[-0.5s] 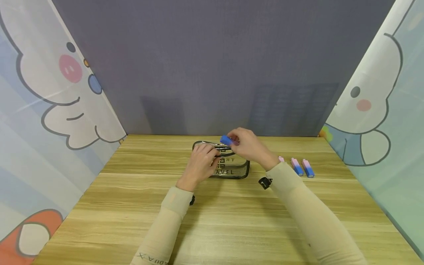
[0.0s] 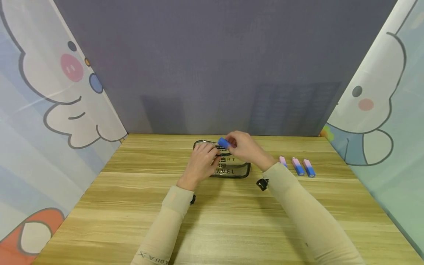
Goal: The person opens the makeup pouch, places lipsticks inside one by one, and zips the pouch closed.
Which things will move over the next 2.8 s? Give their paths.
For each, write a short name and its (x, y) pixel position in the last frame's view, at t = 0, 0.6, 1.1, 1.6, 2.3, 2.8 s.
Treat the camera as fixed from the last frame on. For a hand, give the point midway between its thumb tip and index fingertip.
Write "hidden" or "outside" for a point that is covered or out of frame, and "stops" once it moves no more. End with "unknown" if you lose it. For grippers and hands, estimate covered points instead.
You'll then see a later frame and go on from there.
pink and blue lighter-shaped tube: (227, 145) (228, 148) (229, 172) stops
right hand: (225, 144) (226, 148) (230, 147) (238, 145) (257, 146) (269, 150)

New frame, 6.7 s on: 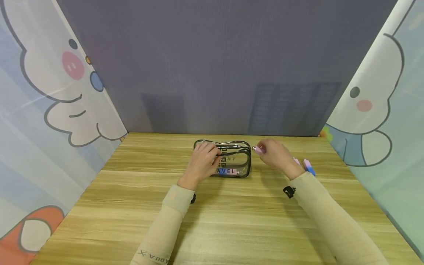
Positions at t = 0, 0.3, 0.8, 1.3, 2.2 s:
pink and blue lighter-shaped tube: (262, 151) (261, 148) (257, 144) (252, 138) (241, 137)
right hand: (261, 152) (260, 149) (256, 144) (249, 139) (236, 137)

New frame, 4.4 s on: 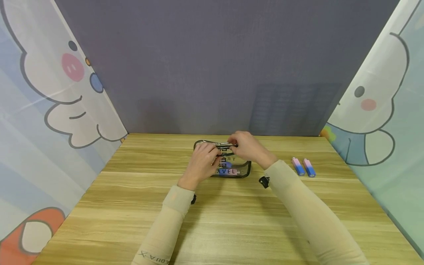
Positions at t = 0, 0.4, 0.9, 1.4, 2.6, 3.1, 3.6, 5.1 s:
pink and blue lighter-shaped tube: (299, 166) (299, 166) (299, 166) (299, 166) (299, 166) (298, 168) (297, 166) (281, 165)
right hand: (228, 147) (236, 145) (249, 144) (264, 145) (292, 158) (299, 165) (297, 165) (280, 166)

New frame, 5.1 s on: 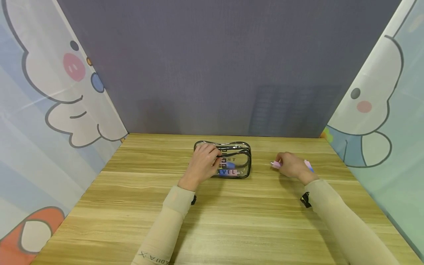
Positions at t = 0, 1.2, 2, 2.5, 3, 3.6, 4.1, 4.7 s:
pink and blue lighter-shaped tube: (280, 166) (268, 155) (261, 148) (255, 142) (249, 138) (239, 136) (232, 137) (227, 142)
right hand: (280, 167) (269, 156) (261, 148) (255, 143) (247, 139) (238, 137) (231, 138) (226, 143)

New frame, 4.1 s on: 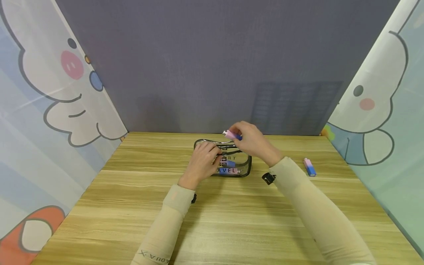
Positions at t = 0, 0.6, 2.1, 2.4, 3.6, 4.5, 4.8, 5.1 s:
pink and blue lighter-shaped tube: (233, 135) (227, 140) (222, 165) stops
right hand: (231, 137) (226, 141) (234, 144) (239, 145) (267, 154) (290, 162) (300, 164) (307, 164)

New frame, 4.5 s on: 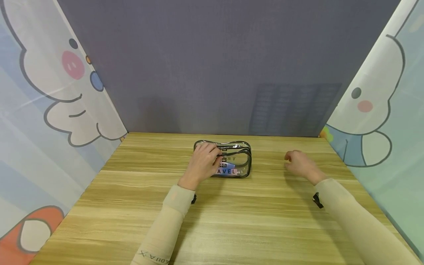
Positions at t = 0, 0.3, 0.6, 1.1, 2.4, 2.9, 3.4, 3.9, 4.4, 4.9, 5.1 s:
pink and blue lighter-shaped tube: hidden hidden hidden (309, 167) (297, 166) (290, 164) (282, 161) (276, 160) (273, 157) (266, 151) (264, 149)
right hand: (289, 163) (299, 165) (305, 166) (311, 166) (297, 166) (291, 166) (282, 164) (277, 163) (274, 160) (267, 153) (264, 151)

